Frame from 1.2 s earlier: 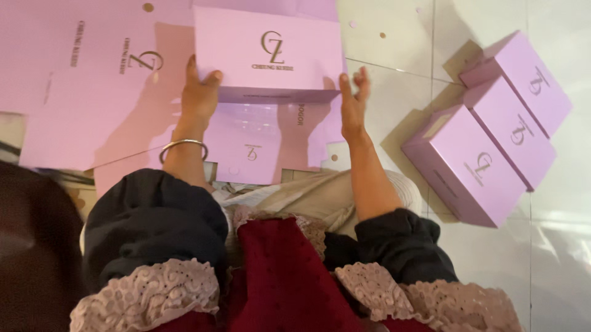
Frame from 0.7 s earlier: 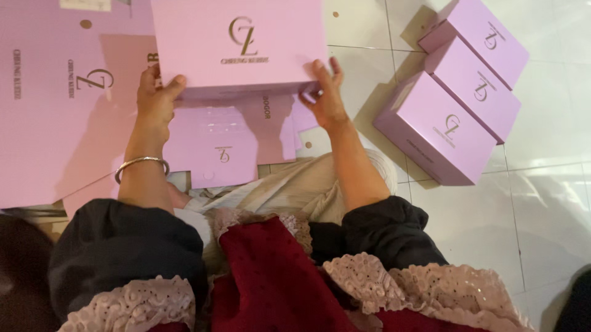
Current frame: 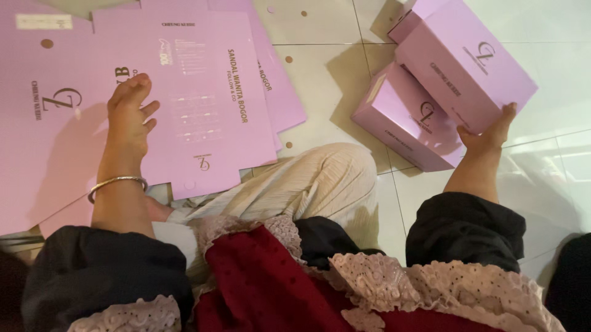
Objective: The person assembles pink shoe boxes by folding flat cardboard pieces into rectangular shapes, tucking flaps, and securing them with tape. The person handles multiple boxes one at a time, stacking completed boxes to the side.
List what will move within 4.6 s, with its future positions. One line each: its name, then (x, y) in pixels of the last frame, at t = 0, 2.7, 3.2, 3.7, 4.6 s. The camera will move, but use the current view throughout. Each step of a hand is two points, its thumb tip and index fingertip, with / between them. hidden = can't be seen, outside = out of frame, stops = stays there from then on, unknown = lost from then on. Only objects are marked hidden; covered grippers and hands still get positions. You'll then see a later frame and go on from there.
assembled pink shoe box: (464, 66) (447, 86) stops
pink and brown cardboard box blank: (129, 101) outside (38, 111) (90, 86) (66, 134)
left hand: (145, 81)/(146, 77) (109, 111)/(108, 96) unknown
right hand: (515, 103)/(504, 110) (441, 182)/(450, 172) (251, 166)/(265, 113) (267, 108)/(283, 79) (219, 157)/(225, 112)

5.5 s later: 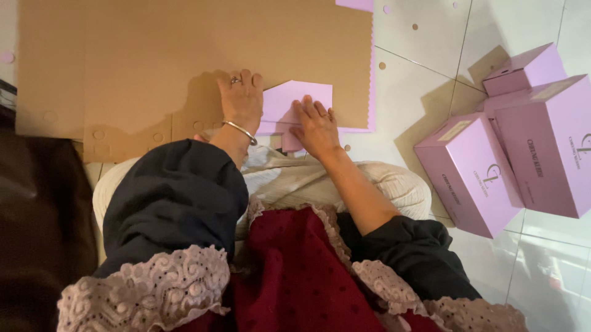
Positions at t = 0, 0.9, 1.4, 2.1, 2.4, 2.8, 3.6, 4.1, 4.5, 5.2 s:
pink and brown cardboard box blank: (199, 65) (197, 34) (282, 40) (315, 82) (319, 87) (310, 74) (312, 67) (324, 93) (318, 134) (287, 148)
left hand: (257, 104)/(253, 81) (297, 81)/(287, 77) (221, 29)/(210, 10) (235, 49)/(243, 15) (248, 51)/(257, 16) (238, 34)/outside (254, 31)/(230, 20) (244, 52)/(249, 40) (250, 77)/(256, 51) outside/(247, 10)
right hand: (294, 130)/(296, 101) (372, 84)/(367, 78) (482, 85)/(465, 61) (453, 91)/(414, 66) (425, 84)/(396, 69) (389, 83)/(377, 79) (393, 87)/(378, 85) (386, 93)/(374, 92) (384, 98)/(372, 97) (368, 88)/(358, 88)

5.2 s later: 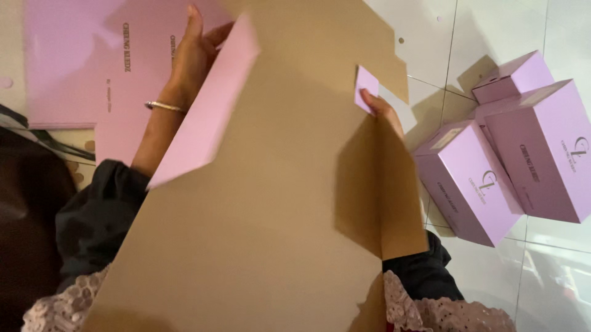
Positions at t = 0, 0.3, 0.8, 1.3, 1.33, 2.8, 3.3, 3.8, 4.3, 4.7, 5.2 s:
pink and brown cardboard box blank: (282, 157) (266, 159) (276, 164) (270, 165) (265, 165) (289, 63) (320, 38) (280, 50) (282, 52) (282, 45) (254, 51)
left hand: (194, 7)/(239, 23) (158, 12)/(216, 7) (243, 52)/(236, 50) (233, 45)/(232, 33) (232, 45)/(232, 34) (265, 107)/(264, 78) (223, 36)/(230, 37) (230, 67)/(232, 53) (228, 97)/(230, 84) (234, 100)/(248, 72) (255, 90)/(239, 56)
right hand: (361, 95)/(352, 96) (353, 96)/(339, 91) (348, 99)/(344, 90) (359, 92)/(348, 89) (358, 92)/(347, 88) (380, 83)/(371, 76) (292, 124)/(286, 102) (279, 135)/(281, 116) (258, 129)/(265, 97) (304, 104)/(305, 103) (299, 114)/(310, 90)

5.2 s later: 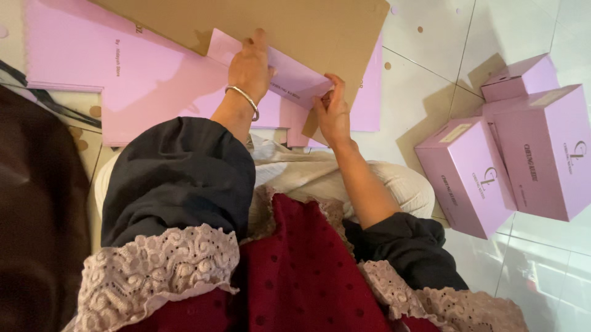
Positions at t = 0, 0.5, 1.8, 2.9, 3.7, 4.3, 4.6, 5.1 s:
pink and brown cardboard box blank: (277, 28) (275, 23) (301, 53) (312, 51) (281, 37) (270, 46) (279, 46) (281, 52)
left hand: (274, 69)/(262, 31) (276, 59)/(255, 55) (245, 36)/(237, 31) (269, 69)/(262, 30) (272, 108)/(287, 101) (272, 111)/(284, 104) stops
right hand: (316, 97)/(329, 74) (319, 83)/(321, 94) (367, 89)/(374, 83) (406, 104)/(402, 102) (337, 117)/(346, 115) (308, 129)/(324, 118) (324, 99)/(343, 91) (362, 91)/(368, 106)

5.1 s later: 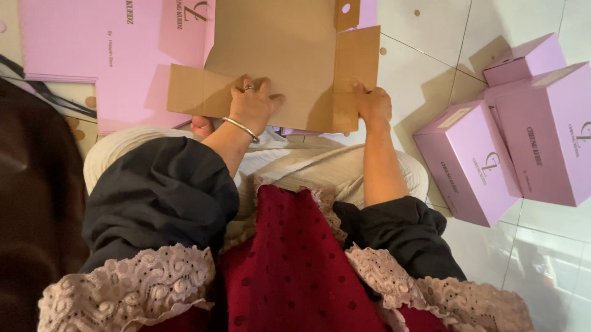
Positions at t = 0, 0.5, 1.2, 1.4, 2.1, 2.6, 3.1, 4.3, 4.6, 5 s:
pink and brown cardboard box blank: (275, 46) (286, 32) (293, 30) (292, 39) (289, 38) (287, 35) (294, 38) (317, 20) (328, 29) (328, 30)
left hand: (265, 108)/(281, 98) (232, 45)/(205, 8) (226, 45)/(209, 42) (215, 38)/(202, 34) (206, 43)/(158, 0) (202, 63)/(191, 49) (229, 37)/(204, 43) (265, 38)/(264, 14) (278, 58)/(289, 52) (282, 52)/(283, 41)
right hand: (356, 83)/(363, 98) (368, 77)/(366, 78) (372, 75)/(370, 93) (377, 77)/(372, 97) (306, 129)/(301, 76) (309, 118)/(301, 105) (302, 106)/(322, 108) (334, 76)/(335, 66) (319, 86)/(316, 73) (320, 83)/(319, 72)

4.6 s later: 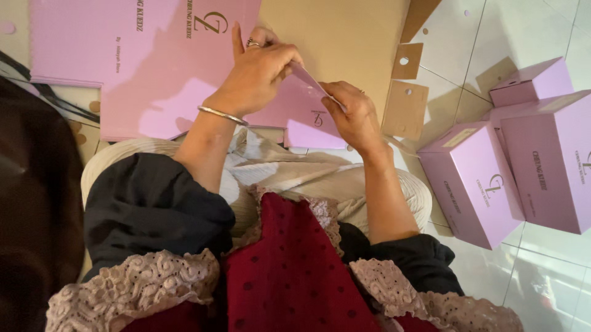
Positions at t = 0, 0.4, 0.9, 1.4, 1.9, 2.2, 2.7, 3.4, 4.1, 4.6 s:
pink and brown cardboard box blank: (337, 46) (337, 47) (315, 65) (298, 33) (289, 23) (290, 23) (287, 35) (274, 39) (312, 22) (331, 17)
left hand: (286, 71)/(298, 66) (290, 66)/(292, 55) (239, 60)/(247, 51) (297, 139)/(316, 100) (313, 105)/(305, 100) (308, 100)/(306, 102) (317, 98)/(316, 94) (287, 118)/(299, 103) (238, 6)/outside (237, 34)/(242, 15)
right hand: (325, 101)/(323, 88) (327, 98)/(326, 87) (404, 112)/(444, 97) (368, 93)/(372, 89) (362, 90)/(362, 88) (364, 91)/(361, 88) (350, 98)/(355, 94) (356, 98)/(368, 90) (362, 95)/(363, 91) (416, 94)/(423, 91)

